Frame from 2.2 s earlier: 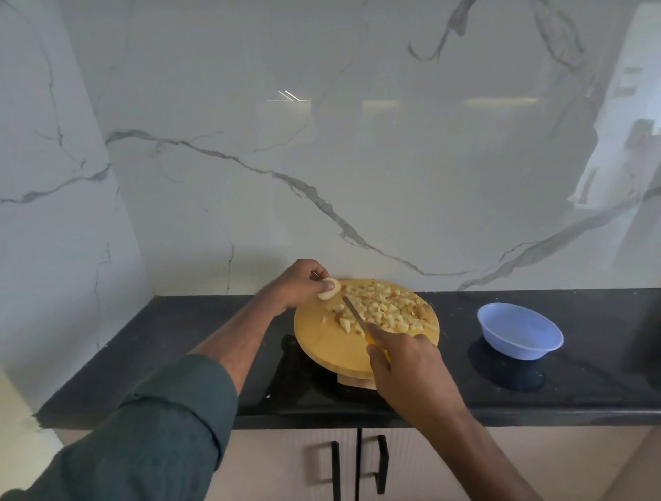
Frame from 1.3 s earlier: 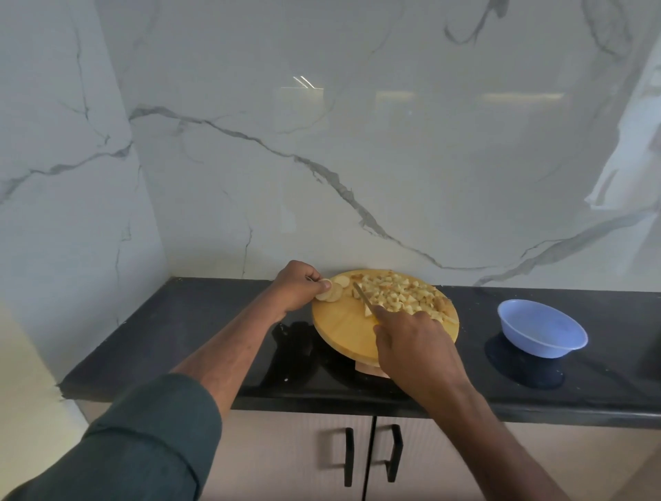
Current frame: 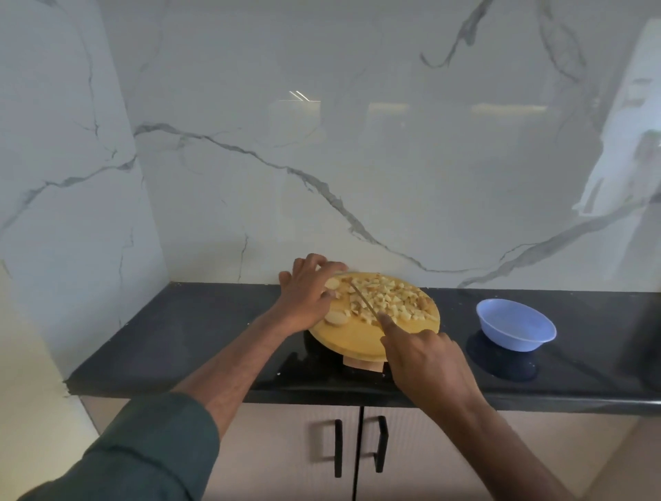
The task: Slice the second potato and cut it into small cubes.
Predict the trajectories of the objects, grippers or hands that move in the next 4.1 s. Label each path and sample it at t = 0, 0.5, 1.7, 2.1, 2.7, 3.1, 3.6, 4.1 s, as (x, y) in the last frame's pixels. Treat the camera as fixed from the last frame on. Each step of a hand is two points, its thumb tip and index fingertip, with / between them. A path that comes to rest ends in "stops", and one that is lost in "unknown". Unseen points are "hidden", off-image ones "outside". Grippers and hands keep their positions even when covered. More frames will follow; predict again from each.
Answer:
yellow-handled knife: (376, 314) (369, 334) (349, 335) (364, 331) (340, 332) (345, 342) (341, 329) (335, 333)
round potato slice: (336, 317) (327, 317) (332, 313) (330, 316) (324, 316) (326, 317) (321, 316) (320, 315)
left hand: (333, 289)/(348, 270) (339, 318)/(329, 309) (337, 316)/(346, 315) (338, 322)/(343, 293) (330, 321)/(335, 295) (329, 315)/(341, 314) (324, 321)/(320, 294) (323, 318)/(326, 297)
right hand: (387, 338)/(380, 300) (373, 340)/(367, 316) (355, 344)/(346, 331) (371, 338)/(361, 318) (343, 337)/(336, 319) (352, 350)/(342, 336) (346, 335)/(338, 314) (338, 337)/(329, 321)

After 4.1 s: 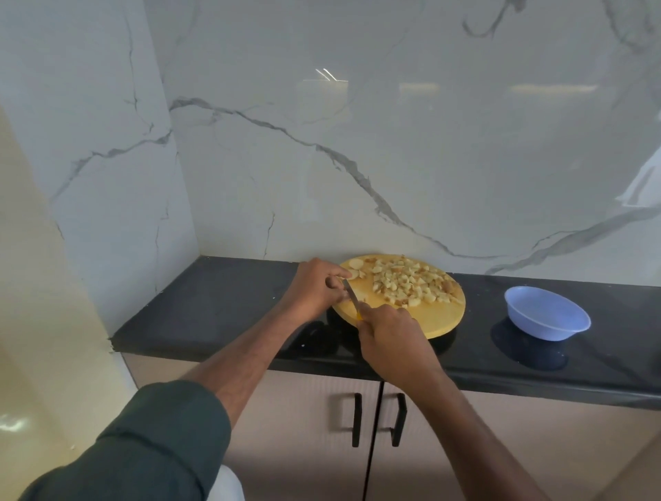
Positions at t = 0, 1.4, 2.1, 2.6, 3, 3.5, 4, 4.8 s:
yellow-handled knife: (359, 309) (387, 316) (374, 313) (365, 304) (365, 303) (385, 308) (364, 304) (362, 311)
left hand: (347, 295)/(350, 275) (359, 303)/(337, 307) (359, 304)/(336, 303) (356, 303)/(333, 304) (357, 302)/(337, 302) (361, 304)/(351, 296) (356, 301)/(350, 302) (347, 296)/(341, 298)
right hand: (363, 313)/(354, 297) (391, 319)/(384, 299) (377, 318)/(371, 296) (367, 312)/(362, 292) (372, 315)/(364, 300) (395, 316)/(385, 301) (366, 308)/(360, 292) (367, 316)/(358, 302)

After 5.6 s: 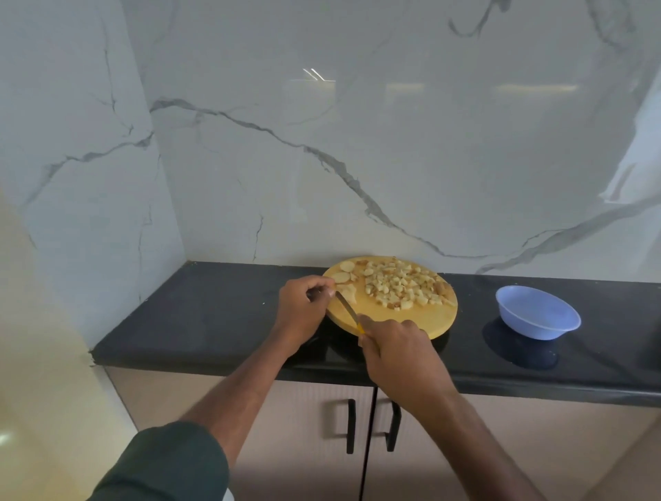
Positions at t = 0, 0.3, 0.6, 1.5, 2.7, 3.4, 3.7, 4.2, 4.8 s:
yellow-handled knife: (356, 319) (369, 307) (365, 305) (385, 272) (373, 293) (379, 296) (379, 293) (395, 280) (398, 277)
round potato slice: (348, 294) (361, 289) (362, 289) hidden hidden hidden hidden hidden hidden
round potato slice: (341, 277) (341, 277) (341, 277) (342, 276) (339, 293) (345, 297) stops
left hand: (329, 288)/(335, 281) (329, 288)/(334, 279) (330, 288)/(335, 279) (341, 272)/(336, 277) (350, 297)/(343, 283) (347, 299)/(343, 288) (347, 300)/(343, 288) (348, 299)/(343, 289) (346, 294)/(349, 284)
right hand: (361, 326)/(355, 302) (374, 316)/(368, 294) (370, 311)/(362, 293) (390, 291)/(387, 265) (377, 302)/(370, 278) (385, 297)/(373, 279) (388, 294)/(377, 277) (401, 283)/(394, 267) (400, 286)/(398, 264)

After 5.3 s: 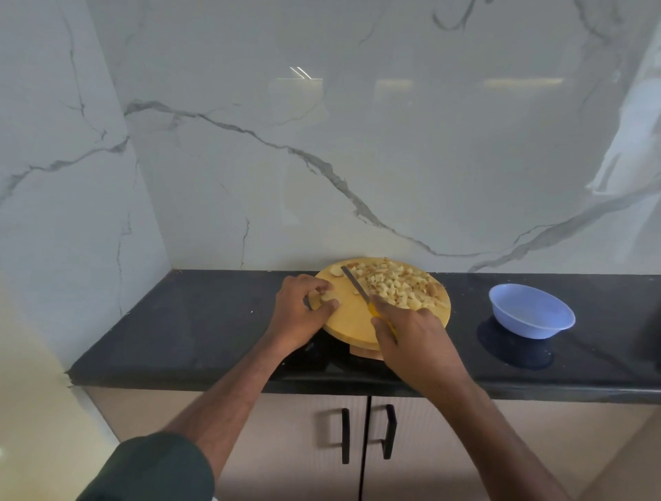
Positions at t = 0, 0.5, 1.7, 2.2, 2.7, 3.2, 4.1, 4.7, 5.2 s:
yellow-handled knife: (369, 302) (357, 312) (349, 314) (350, 318) (372, 312) (351, 320) (351, 328) (347, 319) (342, 317)
left hand: (339, 301)/(335, 286) (335, 299)/(333, 278) (338, 297)/(340, 276) (336, 295)/(347, 288) (334, 300)/(333, 273) (332, 300)/(328, 277) (332, 296)/(341, 290) (328, 299)/(322, 280) (328, 300)/(326, 287)
right hand: (375, 314)/(367, 285) (362, 322)/(353, 293) (353, 322)/(345, 296) (353, 324)/(346, 312) (376, 319)/(364, 296) (354, 327)/(345, 302) (354, 332)/(344, 313) (350, 326)/(341, 302) (347, 324)/(340, 307)

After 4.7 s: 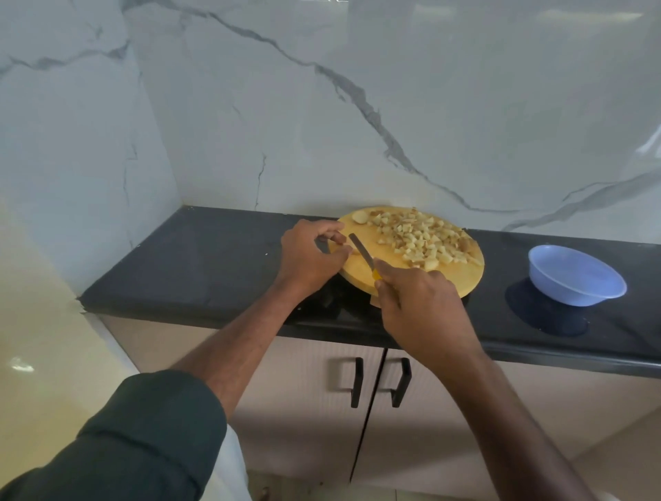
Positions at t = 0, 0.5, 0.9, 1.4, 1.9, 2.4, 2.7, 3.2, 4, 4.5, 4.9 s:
yellow-handled knife: (373, 268) (367, 266) (371, 274) (382, 269) (369, 268) (360, 263) (369, 277) (420, 246) (412, 252) (413, 248) (414, 246)
round potato slice: (346, 248) (347, 249) (360, 254) (350, 248) (343, 245) (350, 245) (362, 254) (360, 250) (359, 244) (363, 233) (365, 231)
left hand: (350, 246)/(345, 225) (351, 247)/(348, 233) (354, 244)/(366, 232) (347, 246)/(344, 214) (347, 245)/(343, 222) (344, 245)/(351, 226) (345, 243)/(360, 237) (363, 247)/(354, 226) (375, 247)/(367, 233) (381, 237)/(370, 237) (376, 237)/(367, 241)
right hand: (376, 275)/(367, 249) (372, 273)/(364, 255) (376, 282)/(367, 267) (386, 277)/(378, 249) (372, 276)/(366, 250) (362, 269)/(355, 256) (373, 286)/(364, 262) (425, 256)/(422, 228) (417, 260)/(417, 234) stops

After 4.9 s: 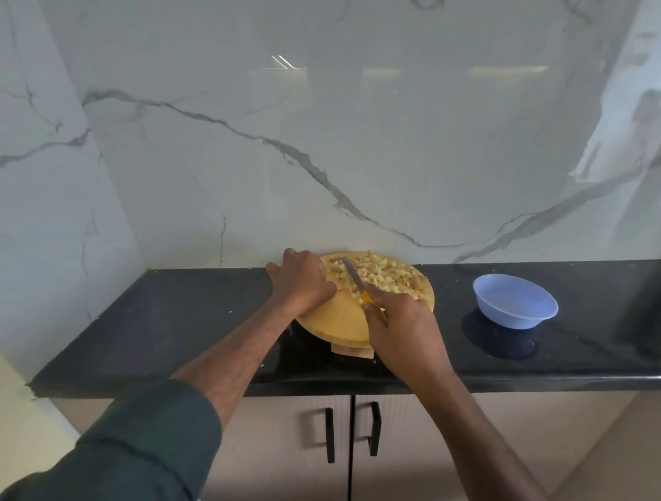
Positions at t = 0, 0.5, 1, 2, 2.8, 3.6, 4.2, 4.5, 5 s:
yellow-handled knife: (364, 291) (361, 294) (357, 304) (361, 304) (359, 303) (347, 314) (336, 302) (332, 302) (332, 305)
round potato slice: (321, 280) (322, 278) (317, 294) (327, 285) (319, 294) stops
left hand: (333, 284)/(324, 289) (334, 278)/(320, 268) (320, 291)/(312, 281) (337, 296)/(339, 295) (336, 296)/(303, 299) (327, 294)/(321, 287) (325, 294)/(319, 298) (323, 294)/(316, 298) (324, 293)/(314, 298)
right hand: (367, 300)/(364, 275) (366, 301)/(361, 279) (362, 309)/(356, 286) (366, 309)/(361, 285) (362, 309)/(356, 286) (350, 316)/(344, 291) (338, 306)/(332, 284) (336, 306)/(331, 285) (338, 311)/(331, 297)

